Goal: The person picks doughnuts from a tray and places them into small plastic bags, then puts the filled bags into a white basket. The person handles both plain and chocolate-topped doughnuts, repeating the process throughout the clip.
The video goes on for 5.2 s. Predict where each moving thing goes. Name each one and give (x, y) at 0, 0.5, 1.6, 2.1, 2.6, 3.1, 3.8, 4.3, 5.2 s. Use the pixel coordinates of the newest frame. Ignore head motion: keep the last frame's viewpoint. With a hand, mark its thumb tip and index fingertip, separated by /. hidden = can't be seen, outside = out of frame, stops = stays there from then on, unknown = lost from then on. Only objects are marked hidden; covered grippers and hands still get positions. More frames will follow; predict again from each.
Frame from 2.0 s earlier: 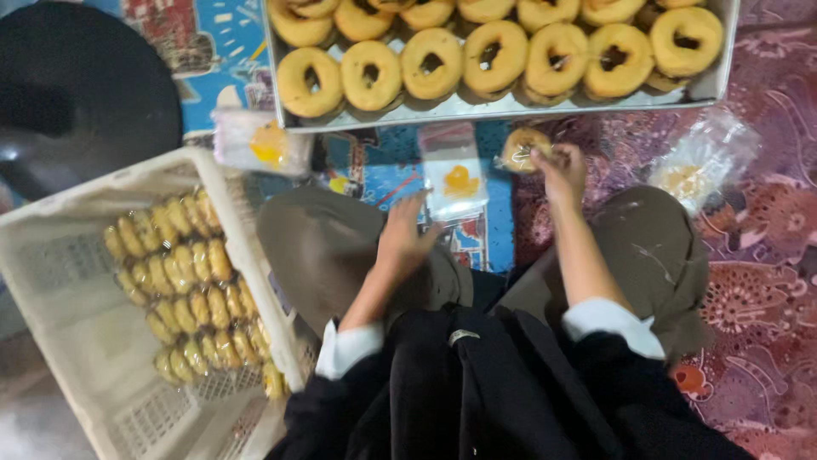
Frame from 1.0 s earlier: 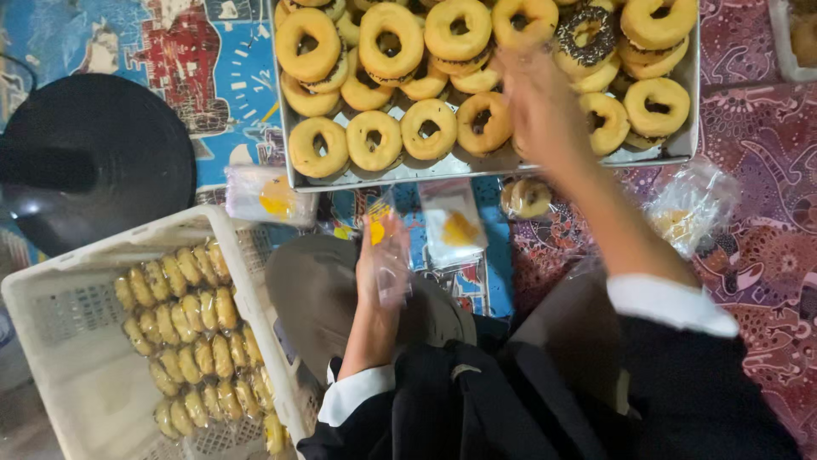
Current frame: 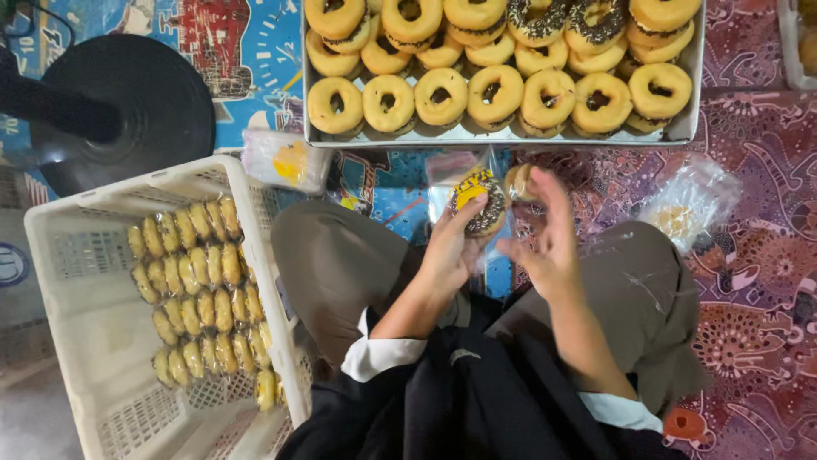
bagged doughnut: (521, 183) (521, 183) (521, 183) (504, 169) (225, 394) (214, 390) (234, 391) stops
chocolate sprinkle doughnut: (481, 207) hidden (403, 253) (524, 171) (207, 388) (213, 390) (219, 392) stops
chocolate sprinkle doughnut: (664, 8) (664, 8) (664, 8) (664, 8) (664, 8) (664, 8) (664, 8) (664, 8) (677, 43)
small clear plastic bag: (477, 204) hidden (403, 251) (525, 170) (205, 389) hidden hidden hidden hidden
small clear plastic bag: hidden hidden hidden hidden hidden hidden (441, 204) (467, 212) (469, 151)
left hand: (483, 196)/(483, 178) (508, 282)/(507, 281) (386, 274)/(381, 269) (524, 177)/(488, 165) (247, 395)/(171, 370) (228, 393)/(162, 374) (324, 298)/(293, 276) (450, 218)/(438, 168) (437, 137)/(469, 125)
right hand: (501, 242)/(535, 182) (541, 268)/(535, 245) (424, 257)/(421, 250) (532, 172)/(538, 161) (483, 218)/(480, 195) (502, 205)/(497, 192) (517, 199)/(517, 183) (449, 192)/(453, 181) (668, 54)/(682, 21)

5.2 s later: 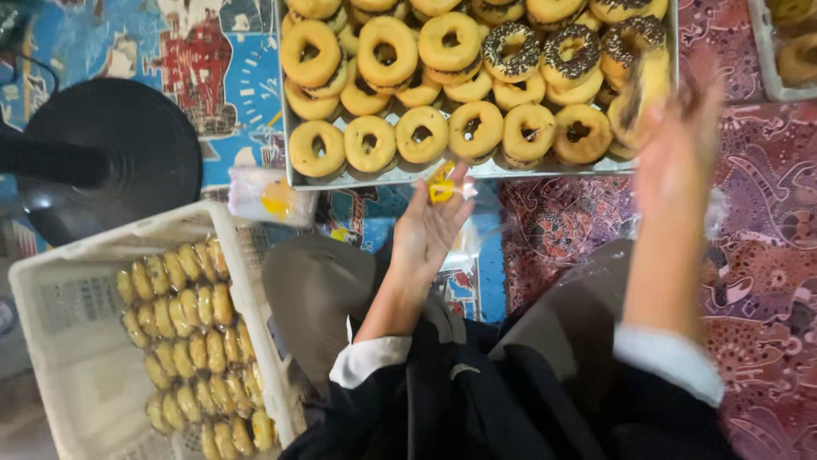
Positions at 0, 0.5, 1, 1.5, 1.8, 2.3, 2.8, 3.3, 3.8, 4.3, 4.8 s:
chocolate sprinkle doughnut: (648, 92) (489, 248) (484, 246) (502, 342) (503, 332) (330, 301) (503, 209) stops
chocolate sprinkle doughnut: (449, 42) (449, 42) (449, 42) (449, 42) (449, 42) (449, 42) (449, 42) (449, 42) (441, 53) (455, 266) (471, 268)
small clear plastic bag: (449, 198) (473, 244) (483, 261) (520, 342) (494, 341) (327, 302) (502, 209) stops
small clear plastic bag: hidden hidden hidden hidden hidden hidden hidden (441, 241) (376, 241) (448, 234) (465, 247)
left hand: (416, 181)/(448, 167) (483, 231)/(482, 205) (469, 241)/(464, 224) (492, 325)/(507, 317) (482, 323)/(518, 325) (315, 329)/(315, 326) (430, 253)/(410, 216) (428, 237)/(398, 199) (346, 223)/(371, 212) (421, 212)/(433, 199) (472, 251)/(466, 233)
right hand: (641, 102)/(653, 67) (511, 268)/(514, 220) (503, 268)/(504, 253) (552, 289)/(545, 264) (491, 344)/(483, 315) (365, 306)/(369, 308) (498, 213)/(508, 204) (428, 231)/(428, 229) (461, 85)/(457, 61) (485, 259)/(464, 237) (485, 294)/(532, 233)

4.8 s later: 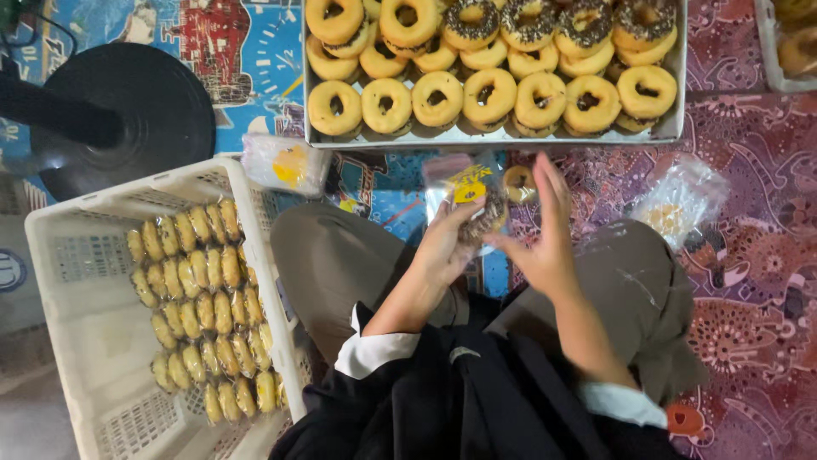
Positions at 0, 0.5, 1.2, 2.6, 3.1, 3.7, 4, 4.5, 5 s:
chocolate sprinkle doughnut: (480, 217) (496, 257) (448, 322) (529, 184) stops
chocolate sprinkle doughnut: (407, 17) (407, 17) (407, 17) (407, 17) (403, 25) (464, 225) (485, 231) (495, 231) (485, 216)
small clear plastic bag: (475, 204) (494, 250) (448, 306) (529, 184) stops
small clear plastic bag: hidden hidden hidden (448, 208) (366, 208) (428, 182) (463, 196) (479, 195) (479, 198)
left hand: (481, 203)/(476, 191) (479, 237)/(496, 234) (422, 261)/(442, 260) (436, 204)/(407, 179) (336, 195)/(362, 184) (420, 172)/(427, 157) (469, 196)/(461, 162) (489, 206)/(500, 194) (480, 187)/(480, 169)
right hand: (492, 234)/(537, 170) (527, 242)/(512, 225) (457, 284)/(442, 271) (439, 204)/(432, 197) (394, 49)/(411, 37) (494, 230)/(484, 209) (512, 231)/(505, 201) (523, 237)/(528, 193) (509, 234)/(527, 182)

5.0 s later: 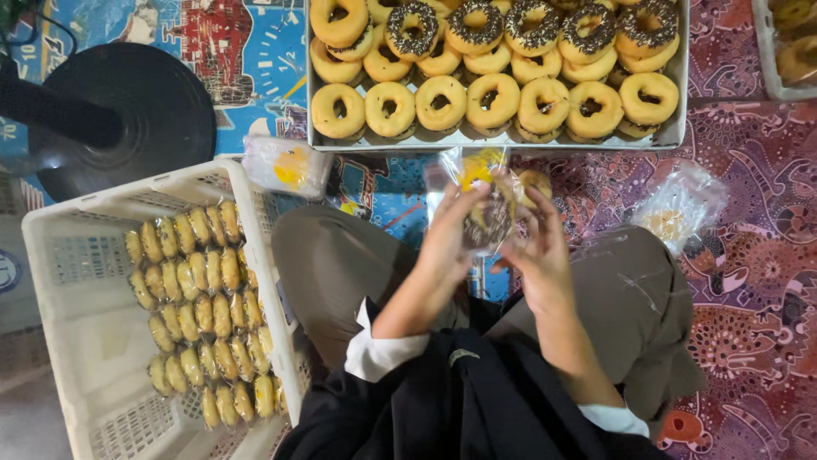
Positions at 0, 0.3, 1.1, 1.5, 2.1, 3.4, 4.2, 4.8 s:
chocolate sprinkle doughnut: (485, 217) (485, 204) (505, 303) (369, 254) (533, 195) hidden hidden hidden
small clear plastic bag: (480, 198) (486, 204) (499, 302) (367, 251) (536, 190) hidden hidden hidden
small clear plastic bag: hidden hidden hidden hidden hidden (457, 198) (457, 216) (428, 192)
left hand: (481, 187)/(481, 169) (484, 213)/(475, 179) (489, 283)/(511, 264) (357, 276)/(350, 269) (527, 195)/(492, 182) (216, 370)/(208, 359) (450, 218)/(433, 170) (413, 182)/(434, 180)
right hand: (510, 236)/(529, 182) (495, 224)/(496, 202) (484, 318)/(478, 296) (400, 260)/(401, 257) (542, 188)/(547, 184) (564, 182)/(545, 180) (441, 194)/(437, 175) (544, 155)/(558, 130)

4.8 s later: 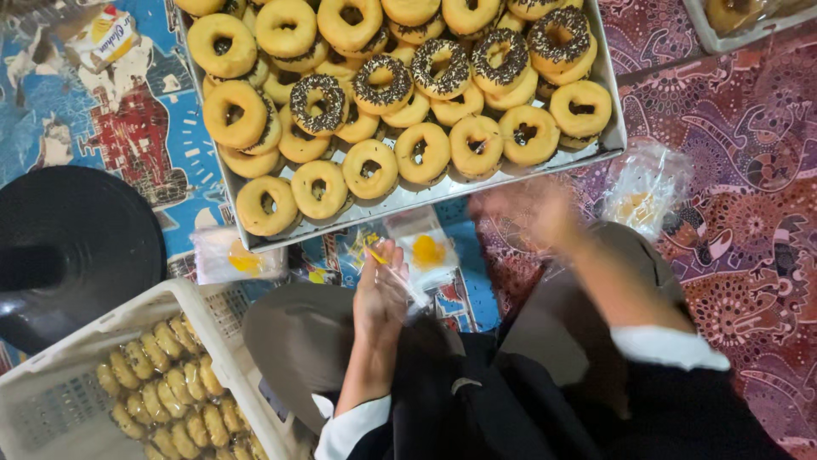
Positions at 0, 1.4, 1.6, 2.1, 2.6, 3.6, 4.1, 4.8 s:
chocolate sprinkle doughnut: (559, 37) (510, 321) (521, 350) (507, 395) (342, 359) (474, 234) stops
small clear plastic bag: (386, 262) (511, 334) (520, 361) (509, 403) (342, 362) (474, 234) stops
small clear plastic bag: hidden hidden hidden hidden hidden (421, 275) (287, 301) (366, 321)
left hand: (367, 255)/(389, 244) (515, 314)/(477, 268) (496, 318)/(509, 308) (492, 401)/(509, 389) (320, 377)/(320, 373) (417, 277)/(390, 234) (274, 298)/(295, 278) (334, 283)/(354, 254)
right hand: (491, 210)/(500, 178) (527, 298)/(523, 293) (542, 331)/(526, 317) (508, 389)/(491, 359) (370, 335)/(363, 330) (401, 253)/(397, 242) (319, 269)/(304, 266) (442, 302)/(421, 284)

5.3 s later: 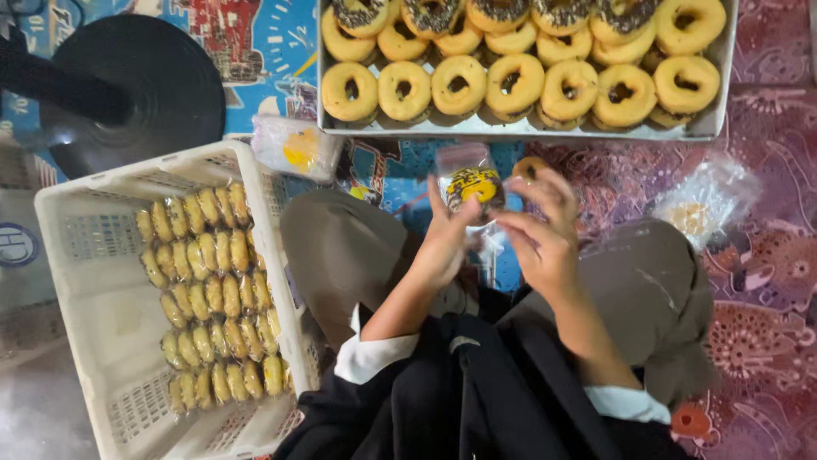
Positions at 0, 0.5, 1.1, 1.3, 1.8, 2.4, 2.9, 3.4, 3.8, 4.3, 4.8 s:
chocolate sprinkle doughnut: (475, 195) (514, 304) (437, 255) (368, 260) (529, 167) (546, 174) stops
chocolate sprinkle doughnut: (623, 11) (623, 11) (623, 11) (623, 11) (623, 11) (623, 11) (648, 23) (526, 206) (517, 245) (511, 308) (450, 283)
small clear plastic bag: (472, 195) (524, 295) (437, 255) (368, 260) (529, 167) (546, 174) stops
small clear plastic bag: hidden hidden hidden hidden hidden (464, 174) (455, 157) (505, 183) (515, 233) (511, 305) (450, 277)
left hand: (481, 206)/(477, 181) (503, 289)/(497, 289) (398, 257)/(405, 256) (353, 280)/(351, 276) (454, 209)/(436, 170) (431, 170)/(433, 163) (429, 149)/(458, 137) (494, 179)/(500, 164) (506, 221)/(508, 202) (521, 305)/(534, 302) (420, 268)/(428, 264)
right hand: (501, 222)/(508, 200) (573, 241)/(578, 218) (452, 248)/(446, 244) (398, 268)/(398, 270) (519, 173)/(525, 170) (454, 221)/(455, 183) (608, 68)/outside (515, 215)/(604, 159) (549, 217)/(550, 208) (629, 234)/(631, 217) (467, 259)/(448, 261)

